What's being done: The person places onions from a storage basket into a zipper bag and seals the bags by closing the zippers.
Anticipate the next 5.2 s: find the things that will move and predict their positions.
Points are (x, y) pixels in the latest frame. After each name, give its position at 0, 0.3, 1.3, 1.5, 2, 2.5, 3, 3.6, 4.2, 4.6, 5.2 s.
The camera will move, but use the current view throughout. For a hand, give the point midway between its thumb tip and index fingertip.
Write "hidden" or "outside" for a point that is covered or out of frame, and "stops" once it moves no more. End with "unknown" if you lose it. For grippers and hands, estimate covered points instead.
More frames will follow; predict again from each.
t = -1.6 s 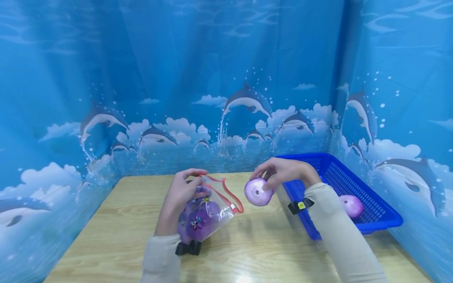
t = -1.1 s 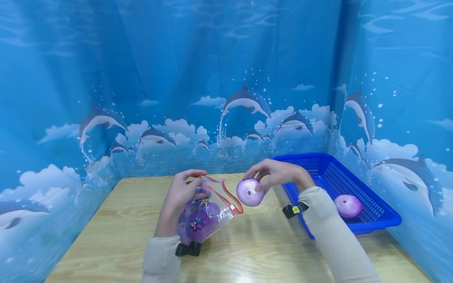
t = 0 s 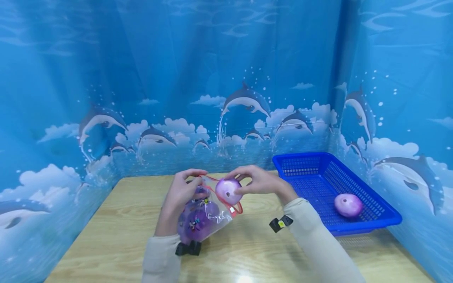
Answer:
purple onion: (229, 191) (224, 194) (226, 201) stops
right hand: (228, 186) (223, 188) (225, 197) (225, 197) (227, 198) (226, 200) (231, 194) (250, 185) (272, 179) (284, 177) (304, 176)

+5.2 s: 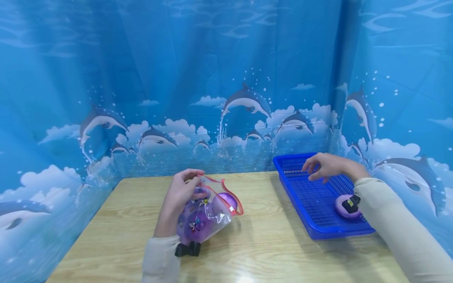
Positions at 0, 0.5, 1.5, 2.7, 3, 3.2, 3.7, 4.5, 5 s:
purple onion: (345, 207) (345, 207) (340, 206) (330, 201) (325, 196) (321, 192) (314, 185) (292, 182) (277, 185)
right hand: (305, 177) (326, 184) (337, 195) (326, 195) (320, 190) (316, 186) (309, 179) (289, 177) (273, 180)

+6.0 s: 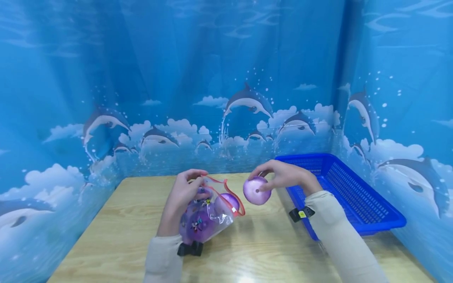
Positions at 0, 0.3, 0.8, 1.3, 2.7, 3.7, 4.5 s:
purple onion: (227, 205) (227, 205) (227, 206) (228, 209) (229, 209) (234, 205) (238, 213)
purple onion: (257, 190) (250, 190) (237, 187) (225, 190) (215, 193) (213, 194) (213, 197)
right hand: (252, 186) (246, 185) (235, 183) (224, 186) (218, 191) (229, 180) (229, 179)

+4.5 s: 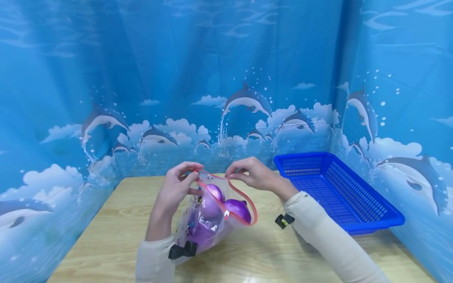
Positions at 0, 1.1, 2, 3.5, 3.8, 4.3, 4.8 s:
clear zipper bag with onions: (214, 213) (223, 198) (225, 192) (232, 197) (232, 199) (233, 201) (234, 202)
purple onion: (212, 197) (229, 184) (224, 180) (220, 185) (221, 185) (224, 187) (227, 190)
left hand: (200, 170) (196, 179) (202, 167) (195, 166) (196, 164) (199, 163) (203, 165)
right hand: (228, 178) (251, 154) (253, 157) (242, 150) (207, 157) (200, 163) (206, 166)

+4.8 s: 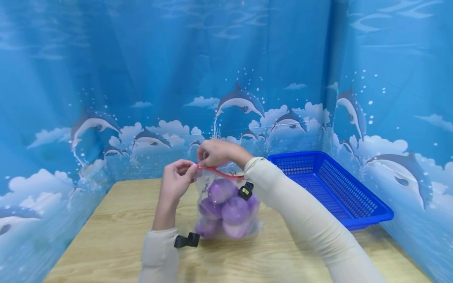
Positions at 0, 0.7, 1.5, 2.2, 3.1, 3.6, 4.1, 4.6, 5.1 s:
clear zipper bag with onions: (228, 203) (224, 201) (218, 198) (213, 200) (214, 201) (215, 199) (216, 198) (214, 198) (213, 195)
purple onion: (221, 191) (214, 187) (205, 185) (200, 186) (203, 186) (203, 183) (204, 181) (202, 182) (201, 177)
left hand: (196, 166) (186, 167) (173, 168) (167, 171) (170, 171) (179, 172) (188, 180) (193, 188) (195, 192)
right hand: (200, 167) (216, 167) (236, 164) (249, 164) (253, 166) (252, 163) (247, 161) (245, 167) (236, 177)

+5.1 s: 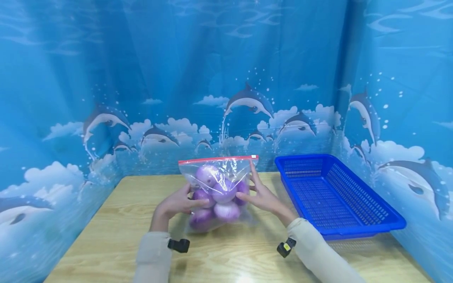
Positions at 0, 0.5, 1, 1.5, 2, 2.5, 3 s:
left hand: (202, 190) (209, 187) (213, 184) (209, 184) (201, 182) (202, 181) (208, 178)

